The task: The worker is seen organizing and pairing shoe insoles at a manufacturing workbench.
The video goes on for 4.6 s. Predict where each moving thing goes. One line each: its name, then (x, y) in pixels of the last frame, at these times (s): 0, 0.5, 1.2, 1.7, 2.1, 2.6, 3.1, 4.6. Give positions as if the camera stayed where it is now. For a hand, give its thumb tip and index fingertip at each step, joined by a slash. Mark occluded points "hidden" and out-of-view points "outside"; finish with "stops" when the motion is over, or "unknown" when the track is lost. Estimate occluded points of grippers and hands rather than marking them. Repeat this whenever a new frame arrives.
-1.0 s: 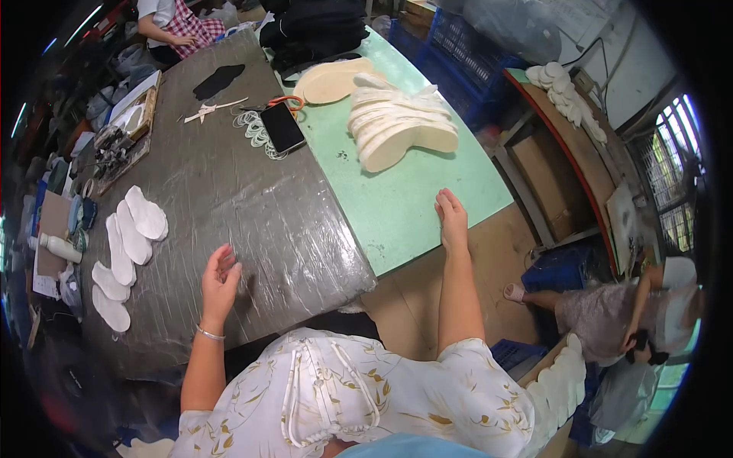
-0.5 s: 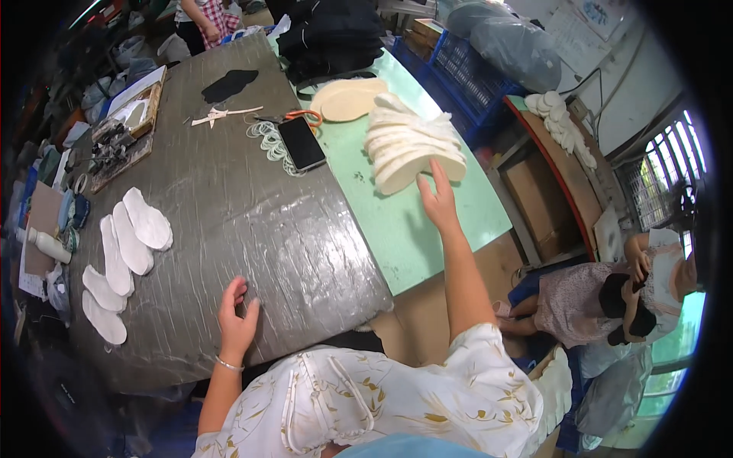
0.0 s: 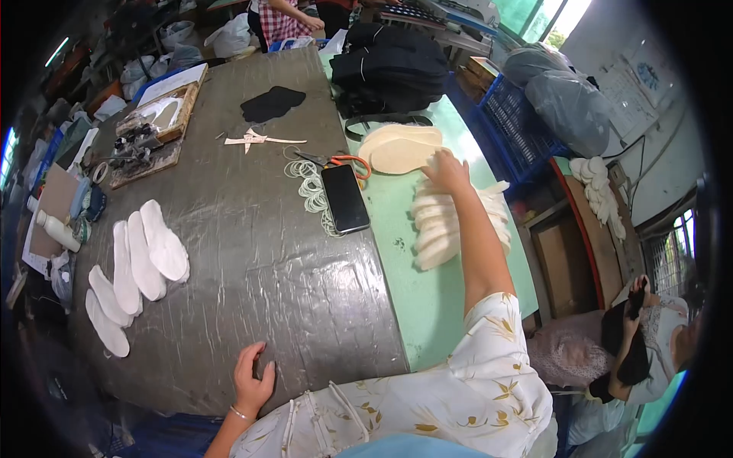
small stack of cream insoles: (400, 149) (394, 152) (507, 251) (447, 199) (447, 218) (417, 205) (421, 207) (435, 215)
large stack of cream insoles: (449, 222) (449, 222) (449, 222) (418, 159) stops
right hand: (424, 178)/(436, 153) (408, 165)/(408, 121) (519, 268)/(519, 245) (452, 213)/(460, 193) (455, 231)/(457, 209) (416, 218)/(422, 182) (422, 221)/(425, 178) (450, 293)/(457, 282)

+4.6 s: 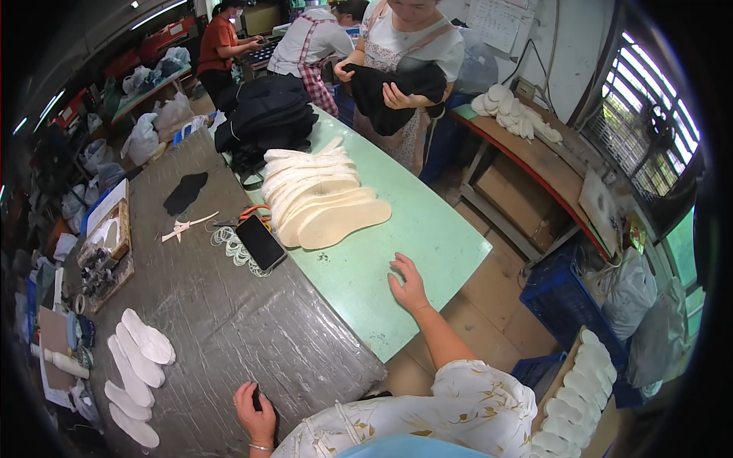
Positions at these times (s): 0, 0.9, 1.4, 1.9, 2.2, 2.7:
right hand: (391, 277)/(392, 264) (357, 98)/(357, 79) (359, 266)/(356, 255) (379, 294)/(375, 291) stops

